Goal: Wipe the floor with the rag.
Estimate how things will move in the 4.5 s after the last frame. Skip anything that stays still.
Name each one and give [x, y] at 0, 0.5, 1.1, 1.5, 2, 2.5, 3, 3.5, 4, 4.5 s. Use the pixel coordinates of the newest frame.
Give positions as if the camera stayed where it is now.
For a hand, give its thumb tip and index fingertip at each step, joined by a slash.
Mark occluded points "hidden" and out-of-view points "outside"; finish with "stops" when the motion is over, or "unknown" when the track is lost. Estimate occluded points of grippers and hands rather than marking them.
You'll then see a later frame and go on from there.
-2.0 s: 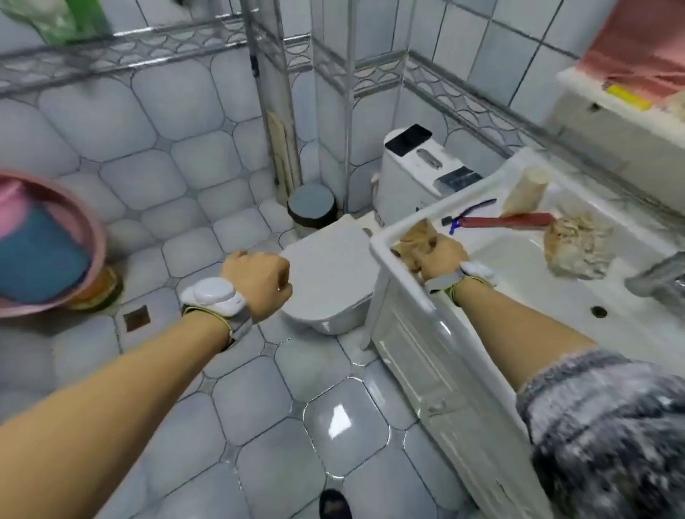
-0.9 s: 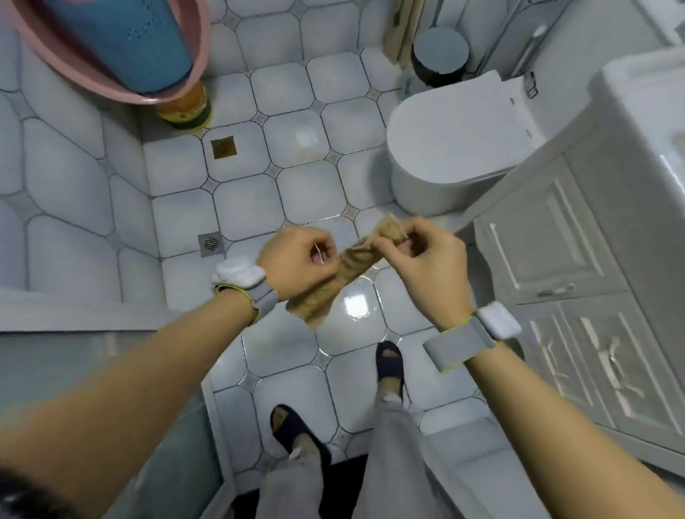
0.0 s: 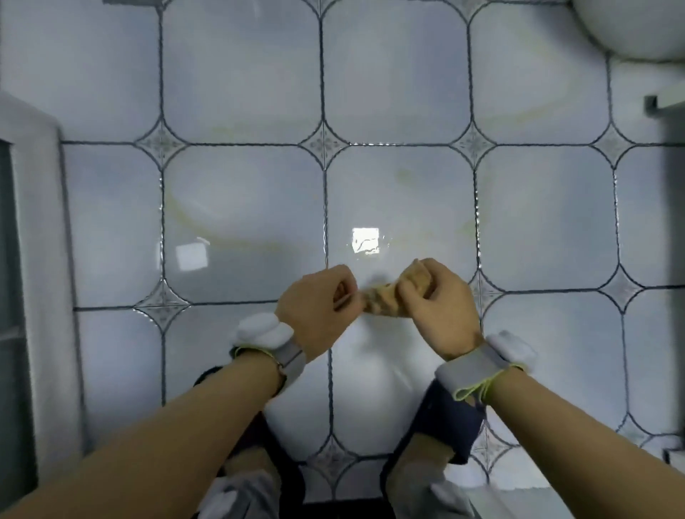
tan cloth rag: [394, 295] [394, 308] [588, 315] [552, 322] [548, 334] [535, 328] [546, 348] [585, 376] [598, 407] [598, 418]
left hand: [361, 298]/[354, 299] [408, 249]/[411, 255] [501, 298]/[521, 279] [534, 293]/[560, 285] [530, 310]/[555, 300] [494, 304]/[512, 296] [510, 317]/[526, 307] [505, 325]/[525, 316] [509, 324]/[532, 315] [518, 341]/[547, 329]
right hand: [406, 283]/[411, 289] [390, 329]/[390, 304] [585, 325]/[594, 325] [558, 339]/[560, 330] [557, 356]/[554, 345] [531, 352]/[531, 342] [543, 372]/[543, 359] [576, 390]/[581, 382] [600, 417]/[604, 410] [610, 419]/[616, 413]

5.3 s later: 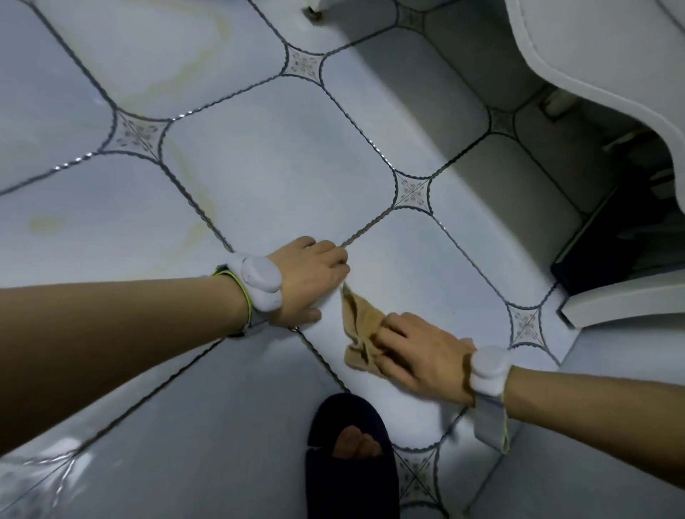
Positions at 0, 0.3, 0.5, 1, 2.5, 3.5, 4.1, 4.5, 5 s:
tan cloth rag: [366, 336] [404, 221] [351, 299] [334, 253] [318, 123] [245, 200] [321, 234] [355, 160] [355, 126]
left hand: [327, 310]/[348, 269] [300, 299]/[327, 259] [303, 291]/[316, 254] [255, 269]/[261, 220] [150, 208]/[128, 148] [176, 143]/[182, 109] [272, 185]/[272, 144] [276, 189]/[273, 158] [220, 172]/[221, 140]
right hand: [379, 356]/[386, 348] [410, 227]/[419, 222] [355, 318]/[347, 305] [326, 285]/[327, 272] [315, 133]/[321, 133] [243, 214]/[235, 209] [329, 254]/[326, 250] [346, 179]/[347, 175] [346, 130]/[353, 133]

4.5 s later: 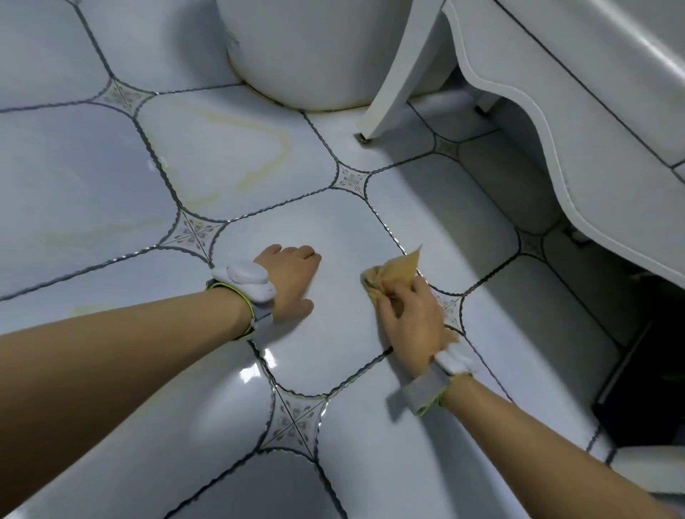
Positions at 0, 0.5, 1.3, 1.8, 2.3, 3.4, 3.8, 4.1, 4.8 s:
tan cloth rag: [393, 277] [394, 243] [237, 259] [268, 233] [247, 248] [60, 276] [11, 512] [155, 249] [325, 269]
left hand: [314, 298]/[314, 266] [264, 279]/[269, 246] [135, 326]/[152, 283] [112, 329]/[127, 296] outside outside outside outside [169, 374]/[178, 295]
right hand: [383, 294]/[383, 289] [386, 245]/[391, 247] [238, 283]/[234, 272] [261, 254]/[266, 252] [246, 267]/[252, 267] [74, 297]/[72, 290] outside [164, 268]/[168, 266] [322, 286]/[322, 284]

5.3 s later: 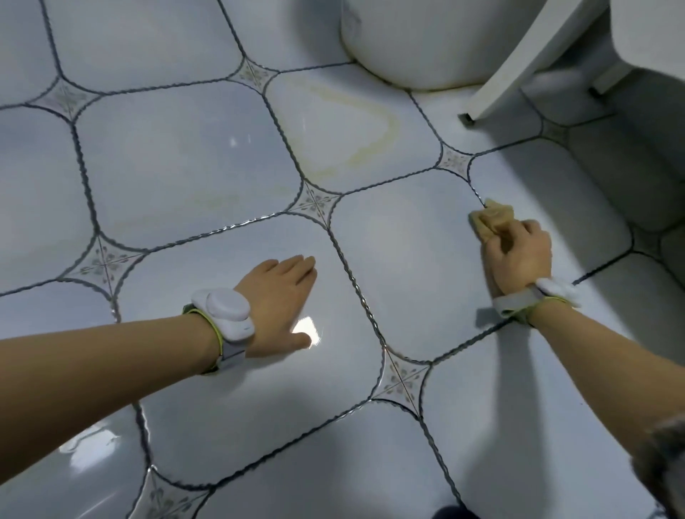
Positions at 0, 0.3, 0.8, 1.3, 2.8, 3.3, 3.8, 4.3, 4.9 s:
tan cloth rag: [492, 223] [392, 322] [365, 247] [215, 241] outside outside outside outside outside
left hand: [319, 334]/[320, 261] [317, 335]/[316, 266] [196, 332]/[194, 263] [68, 356]/[62, 303] outside outside outside outside outside
right hand: [495, 235]/[499, 236] [380, 346]/[386, 339] [357, 252]/[367, 256] [219, 259]/[227, 255] outside outside outside outside outside

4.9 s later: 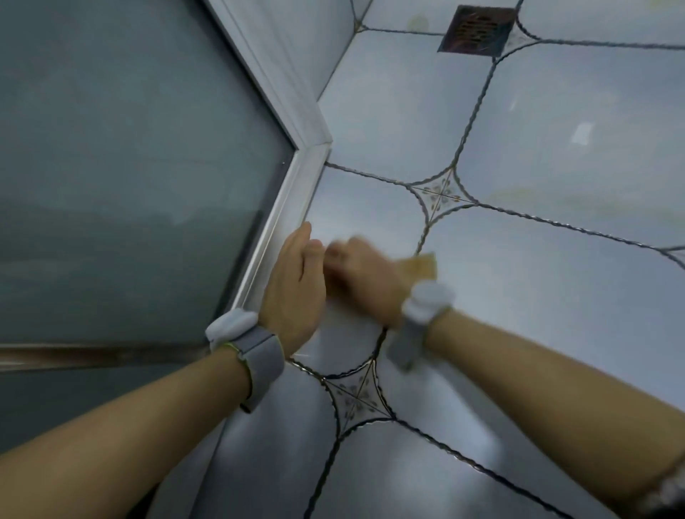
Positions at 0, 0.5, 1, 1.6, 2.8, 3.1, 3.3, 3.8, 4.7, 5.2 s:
tan cloth rag: [401, 273] [370, 351] [339, 268] [274, 382] [411, 258] [508, 207] [487, 292] [477, 226] [501, 132] [629, 20]
left hand: [312, 239]/[309, 217] [321, 260]/[316, 240] [240, 357]/[247, 323] outside [363, 256]/[354, 219] [448, 192]/[446, 164] [470, 164]/[474, 134] [435, 177]/[456, 140] [452, 117]/[452, 89] [466, 110]/[473, 81]
right hand: [326, 273]/[321, 268] [360, 386]/[363, 374] [324, 287]/[335, 277] [264, 419]/[276, 409] [410, 289]/[410, 284] [518, 224]/[513, 212] [489, 320]/[481, 317] [487, 245]/[483, 245] [502, 148]/[502, 149] [637, 30]/[635, 28]

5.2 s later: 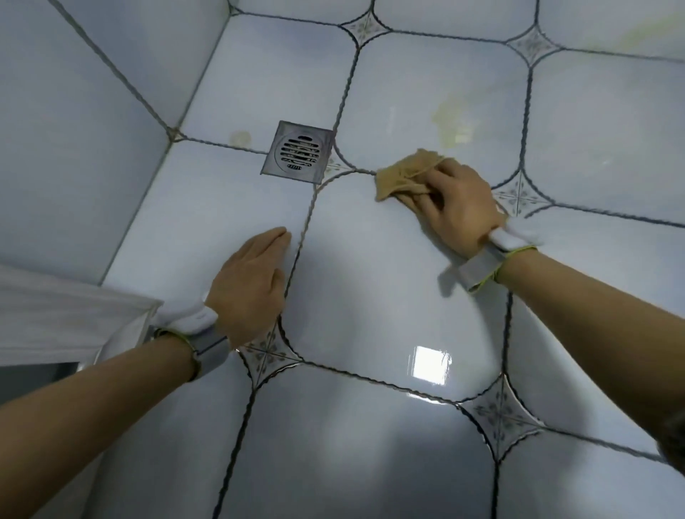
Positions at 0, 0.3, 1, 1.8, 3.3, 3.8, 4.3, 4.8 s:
tan cloth rag: [410, 178] [396, 407] [292, 302] [208, 154] [260, 275] [373, 332] [422, 351] [461, 236]
left hand: [276, 267]/[282, 231] [303, 291]/[321, 256] [216, 304]/[204, 270] [177, 306]/[157, 281] [232, 310]/[227, 268] [323, 287]/[333, 245] [367, 265]/[397, 224] [401, 289]/[411, 237]
right hand: [416, 190]/[417, 183] [400, 428]/[392, 419] [293, 325]/[295, 309] [215, 152]/[228, 154] [284, 287]/[280, 281] [390, 354]/[394, 345] [429, 374]/[427, 366] [454, 262]/[459, 238]

